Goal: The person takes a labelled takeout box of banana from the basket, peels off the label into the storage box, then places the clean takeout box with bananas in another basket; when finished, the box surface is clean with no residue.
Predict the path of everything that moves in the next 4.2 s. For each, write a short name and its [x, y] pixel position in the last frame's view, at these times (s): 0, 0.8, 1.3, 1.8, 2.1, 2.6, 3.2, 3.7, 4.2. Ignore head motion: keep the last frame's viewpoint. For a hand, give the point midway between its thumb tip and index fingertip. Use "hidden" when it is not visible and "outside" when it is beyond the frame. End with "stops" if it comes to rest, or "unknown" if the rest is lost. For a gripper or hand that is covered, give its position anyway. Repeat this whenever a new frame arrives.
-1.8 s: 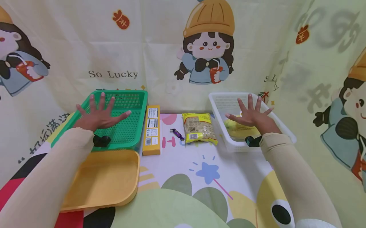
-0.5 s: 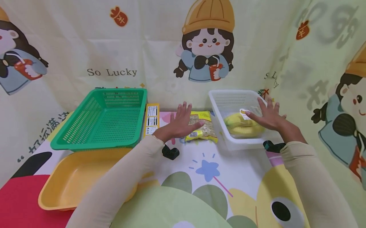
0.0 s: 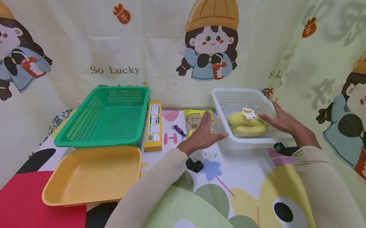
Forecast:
clear plastic takeout box of bananas: [248, 124] [248, 124] [248, 124] [248, 122] [248, 122] [251, 118] [251, 119] [250, 120] [252, 117]
left hand: [217, 121] [232, 126] [235, 124] stops
right hand: [266, 106] [275, 112] [276, 112] [275, 111] [275, 111] [280, 106] [282, 108] [283, 110] [285, 107]

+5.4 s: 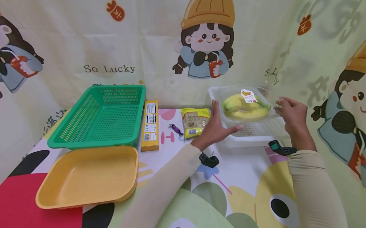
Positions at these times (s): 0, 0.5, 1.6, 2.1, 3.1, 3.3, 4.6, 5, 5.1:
clear plastic takeout box of bananas: [247, 105] [241, 102] [217, 105] [208, 106] [194, 112] [190, 115] [179, 146] [181, 152] [181, 154]
white banana sticker label: [249, 96] [243, 93] [218, 95] [210, 95] [196, 101] [192, 105] [179, 136] [180, 143] [180, 144]
left hand: [229, 112] [223, 104] [201, 100] [191, 101] [176, 108] [172, 112] [156, 148] [157, 155] [157, 156]
right hand: [283, 98] [277, 94] [249, 97] [238, 103] [225, 110] [222, 114] [214, 146] [216, 154] [215, 155]

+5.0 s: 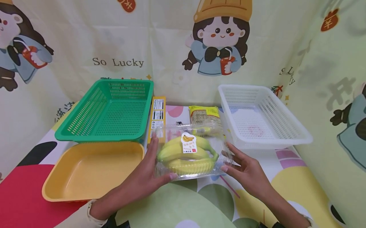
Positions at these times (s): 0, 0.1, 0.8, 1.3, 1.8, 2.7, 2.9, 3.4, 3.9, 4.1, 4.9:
clear plastic takeout box of bananas: [189, 153] [189, 154] [191, 159] [191, 162] stops
white banana sticker label: [189, 142] [189, 144] [190, 150] [190, 154] [190, 155] [190, 155] [190, 155] [190, 155] [191, 156] [191, 157] [194, 160]
left hand: [165, 154] [165, 155] [167, 161] [168, 166] stops
right hand: [226, 156] [226, 157] [225, 163] [225, 167] [234, 152] [195, 141] [191, 138] [187, 143] [186, 148] [186, 152] [193, 150]

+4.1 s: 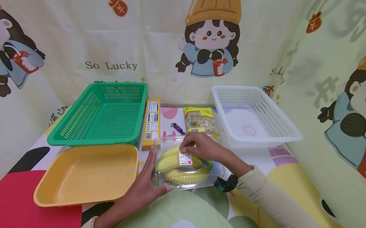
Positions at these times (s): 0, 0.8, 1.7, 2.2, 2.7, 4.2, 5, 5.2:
white banana sticker label: [185, 157] [188, 160] [197, 143] [193, 149] [178, 158] [101, 193] [106, 186] [105, 184]
left hand: [162, 168] [162, 168] [163, 169] [163, 168] [154, 168] [67, 168] [55, 178] [56, 180]
right hand: [181, 152] [188, 150] [198, 137] [192, 143] [177, 150] [100, 186] [103, 180] [101, 179]

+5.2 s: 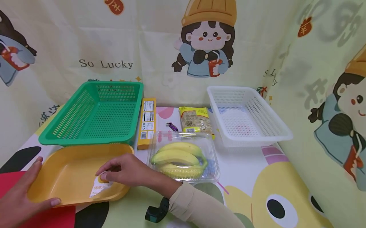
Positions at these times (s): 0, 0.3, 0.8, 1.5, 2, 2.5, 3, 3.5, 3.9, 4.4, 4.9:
white banana sticker label: [101, 184] [93, 182] [88, 183] [93, 189] [93, 184] [91, 181] [95, 179] stops
left hand: [48, 180] [51, 182] [54, 183] [54, 183] [52, 184] [53, 183] [53, 183] [49, 177] [76, 167] [115, 163] [140, 155]
right hand: [96, 179] [90, 177] [85, 180] [89, 185] [91, 183] [86, 173] [82, 165] [91, 165] [107, 163] [136, 155] [155, 152]

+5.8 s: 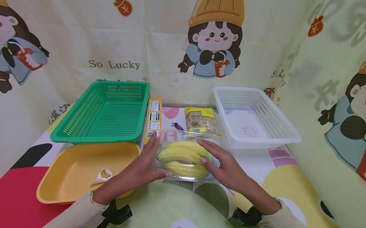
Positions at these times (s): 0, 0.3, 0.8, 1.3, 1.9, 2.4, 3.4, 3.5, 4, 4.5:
clear plastic takeout box of bananas: [188, 156] [188, 156] [188, 156] [189, 156] [188, 153] [187, 149] [166, 126] [162, 123] [145, 112] [128, 109]
left hand: [164, 156] [165, 157] [167, 156] [168, 157] [166, 154] [164, 151] [139, 129] [136, 125] [117, 113] [100, 107]
right hand: [199, 152] [209, 151] [212, 161] [211, 162] [213, 158] [212, 153] [192, 129] [190, 125] [172, 112] [153, 105]

